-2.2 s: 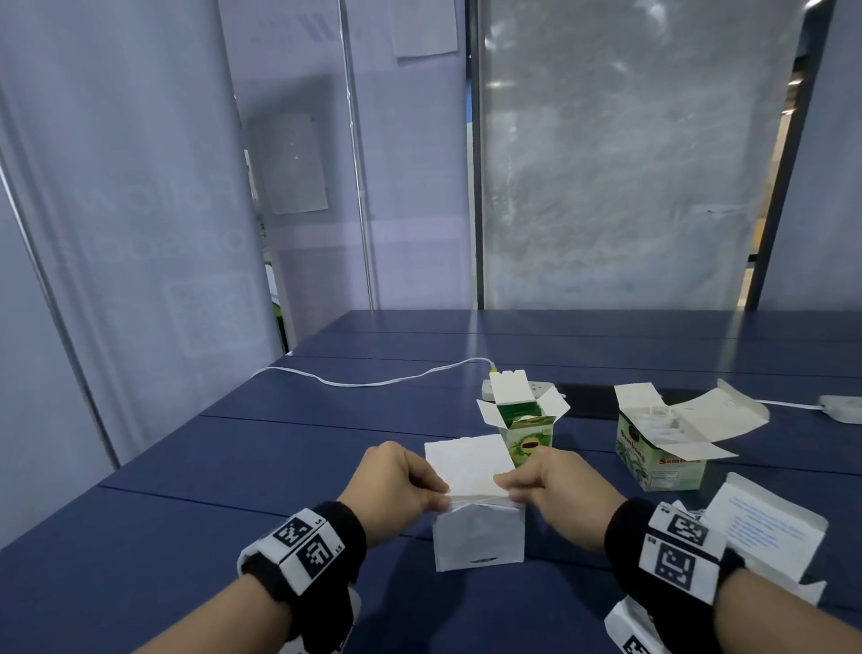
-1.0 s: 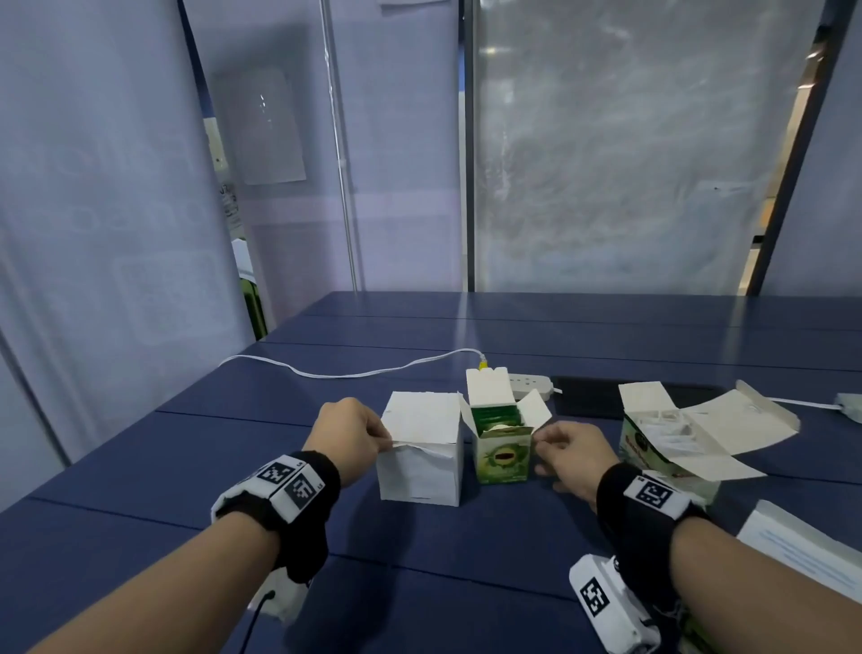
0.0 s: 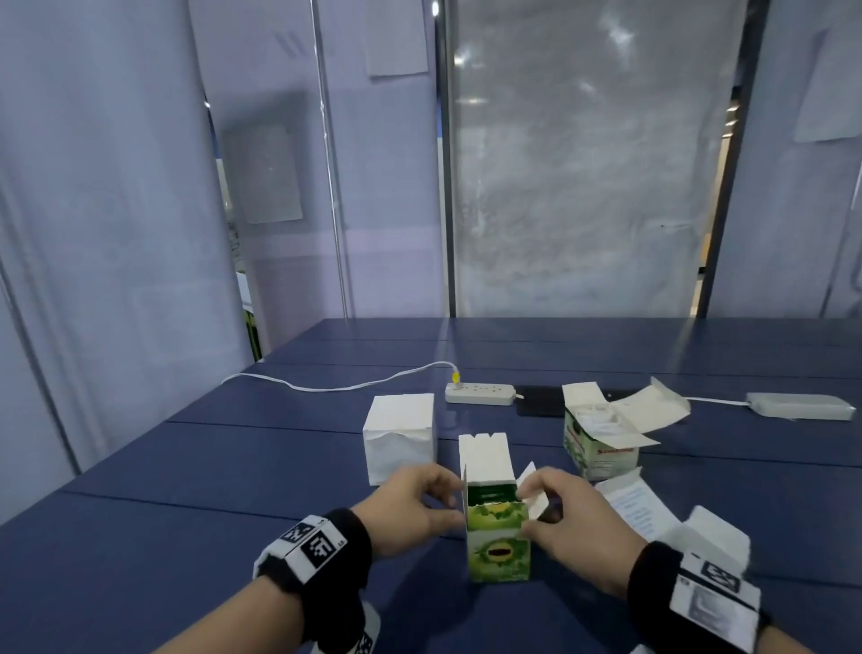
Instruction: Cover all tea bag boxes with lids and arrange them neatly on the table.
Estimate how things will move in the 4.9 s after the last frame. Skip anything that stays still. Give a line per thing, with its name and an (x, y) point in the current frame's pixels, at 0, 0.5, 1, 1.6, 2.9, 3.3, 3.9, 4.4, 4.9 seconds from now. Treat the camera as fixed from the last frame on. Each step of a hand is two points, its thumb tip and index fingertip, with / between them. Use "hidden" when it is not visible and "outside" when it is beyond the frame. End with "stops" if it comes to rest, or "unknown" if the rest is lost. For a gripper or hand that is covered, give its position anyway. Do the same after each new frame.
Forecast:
small light green tea box: (497, 535) (516, 562) (511, 562) (507, 562) (488, 563) (489, 565) (474, 469) (479, 451) (475, 448)
yellow Pito-Pito tea box: (680, 542) (680, 542) (680, 542) (680, 542) (680, 542) (680, 542) (672, 593) (700, 598) (646, 598)
left hand: (462, 515)/(464, 492) (495, 569)/(490, 512) (498, 554)/(493, 520) (496, 550)/(502, 507) (471, 579)/(461, 518) (470, 580)/(464, 522) (472, 474)/(448, 446) (489, 434)/(460, 417) (596, 552)/(573, 517)
right hand: (519, 526)/(516, 505) (523, 559)/(519, 512) (515, 544)/(521, 526) (514, 553)/(537, 500) (489, 560)/(466, 514) (487, 560)/(467, 522) (586, 512)/(569, 477) (667, 592)/(647, 537) (656, 545)/(635, 506)

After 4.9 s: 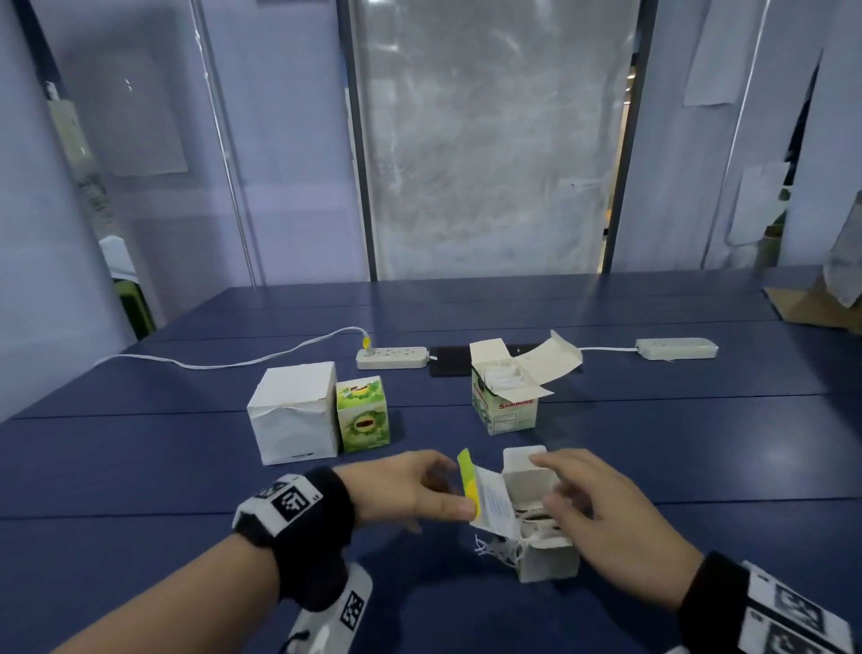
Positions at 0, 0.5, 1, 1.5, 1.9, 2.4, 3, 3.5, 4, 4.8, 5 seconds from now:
yellow Pito-Pito tea box: (541, 537) (542, 567) (534, 576) (511, 561) (484, 560) (479, 549) (491, 545) (493, 543) (477, 542) stops
left hand: (481, 508)/(467, 474) (484, 480)/(492, 486) (484, 561)/(488, 564) (444, 450)/(442, 481) (466, 475)/(489, 511) (443, 454)/(469, 453) (447, 471)/(493, 459) (449, 480)/(487, 475) (454, 491)/(463, 497) (455, 483)/(463, 482) (459, 505)/(467, 493)
right hand: (538, 493)/(522, 457) (564, 523)/(555, 491) (566, 531)/(558, 497) (549, 546)/(547, 523) (518, 546)/(522, 528) (524, 551)/(524, 533) (539, 545)/(539, 523) (544, 538)/(542, 517) (517, 522)/(519, 495) (516, 527)/(506, 486) (505, 529)/(495, 513)

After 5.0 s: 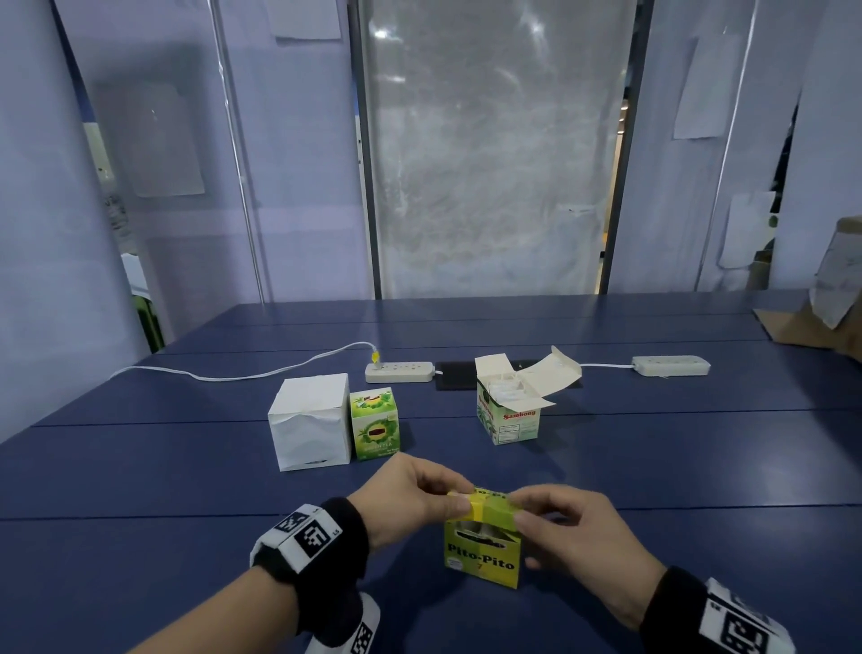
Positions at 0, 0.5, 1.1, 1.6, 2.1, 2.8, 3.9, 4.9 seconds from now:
small light green tea box: (374, 423) (374, 423) (382, 411) (373, 414) (373, 408) (374, 399) (374, 399) (376, 416)
yellow Pito-Pito tea box: (485, 539) (485, 529) (451, 452) (425, 431) (425, 435) (445, 455) (446, 455) (435, 426)
left hand: (470, 503)/(477, 492) (471, 520)/(476, 501) (397, 433)/(398, 404) (376, 409)/(378, 392) (418, 427)/(417, 412) (449, 441)/(427, 431) (445, 446)/(436, 447) (365, 416)/(380, 400)
right hand: (513, 523)/(504, 509) (507, 538)/(501, 533) (470, 474)/(468, 446) (444, 447)/(440, 402) (444, 459)/(443, 397) (461, 479)/(468, 402) (464, 478)/(466, 417) (457, 436)/(454, 417)

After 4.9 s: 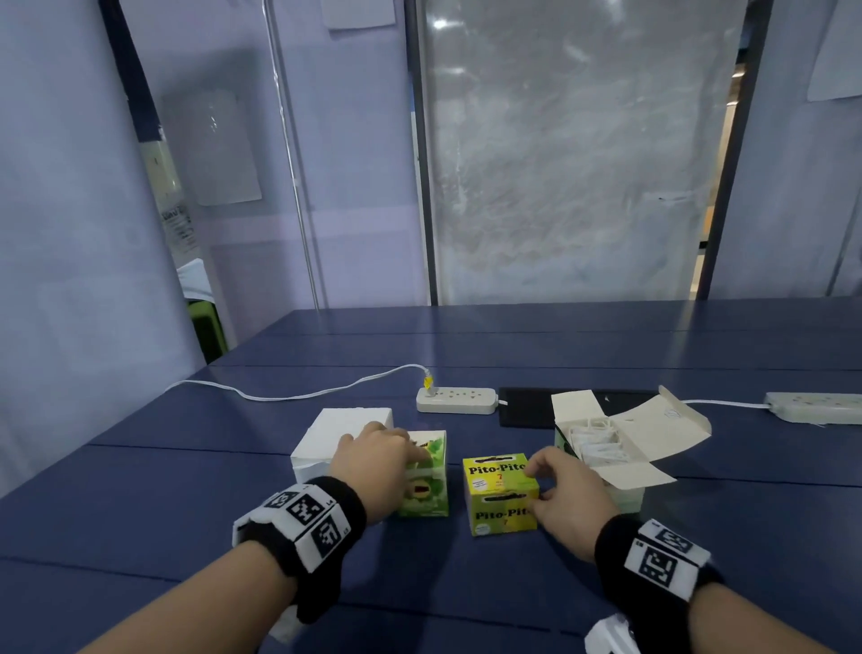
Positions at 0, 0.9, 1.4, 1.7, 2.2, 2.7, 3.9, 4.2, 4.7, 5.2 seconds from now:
yellow Pito-Pito tea box: (501, 495) (485, 473) stops
green Sambong tea box: (599, 464) (599, 473) (614, 521) (607, 526) (636, 578) (620, 577) (624, 580) (630, 586) (632, 585) (631, 575)
left hand: (411, 474)/(431, 451) (575, 484)/(576, 428) (607, 509)/(609, 508) (590, 502)/(571, 469) (574, 519)/(586, 493) (584, 514)/(602, 495) (604, 545)/(606, 471) (607, 557)/(612, 503) (606, 550)/(613, 531) (596, 530)/(609, 523)
right hand: (529, 506)/(526, 483) (684, 505)/(678, 476) (682, 512)/(687, 473) (681, 525)/(697, 487) (699, 543)/(701, 513) (673, 550)/(677, 516) (679, 571)/(678, 498) (676, 570)/(663, 521) (677, 591)/(649, 540) (673, 576)/(648, 544)

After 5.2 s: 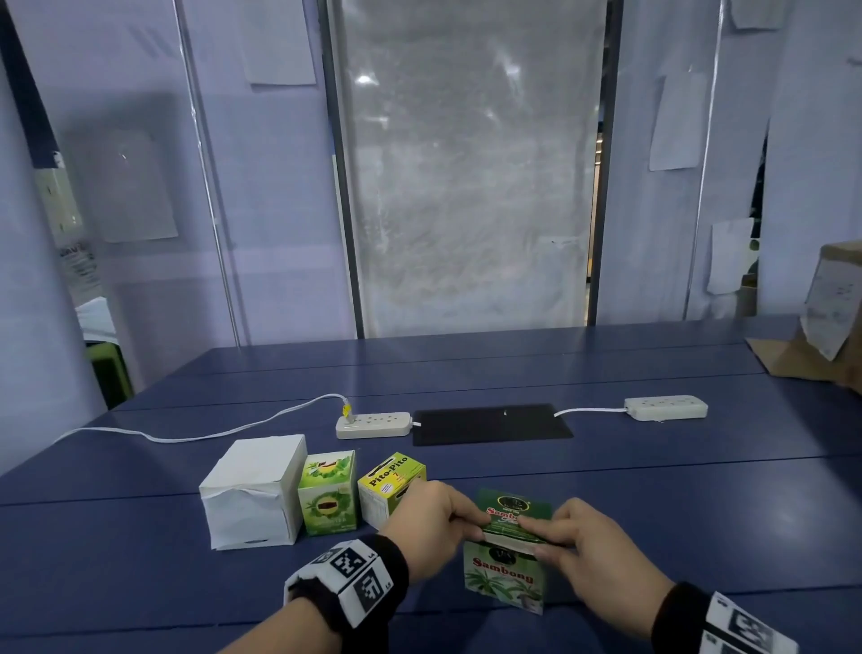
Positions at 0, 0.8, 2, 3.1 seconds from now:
plain white box: (253, 492) (253, 492) (253, 492) (318, 491)
small light green tea box: (329, 492) (329, 492) (378, 497) (374, 500)
yellow Pito-Pito tea box: (391, 488) (397, 493) (431, 497) (431, 497)
green Sambong tea box: (508, 554) (509, 492) (492, 487) (489, 487)
left hand: (476, 517)/(487, 510) (396, 483)/(397, 467) (347, 508)/(381, 470) (286, 497)/(320, 463)
right hand: (529, 543)/(512, 521) (545, 481)/(515, 467) (521, 504)/(504, 459) (513, 510)/(504, 455)

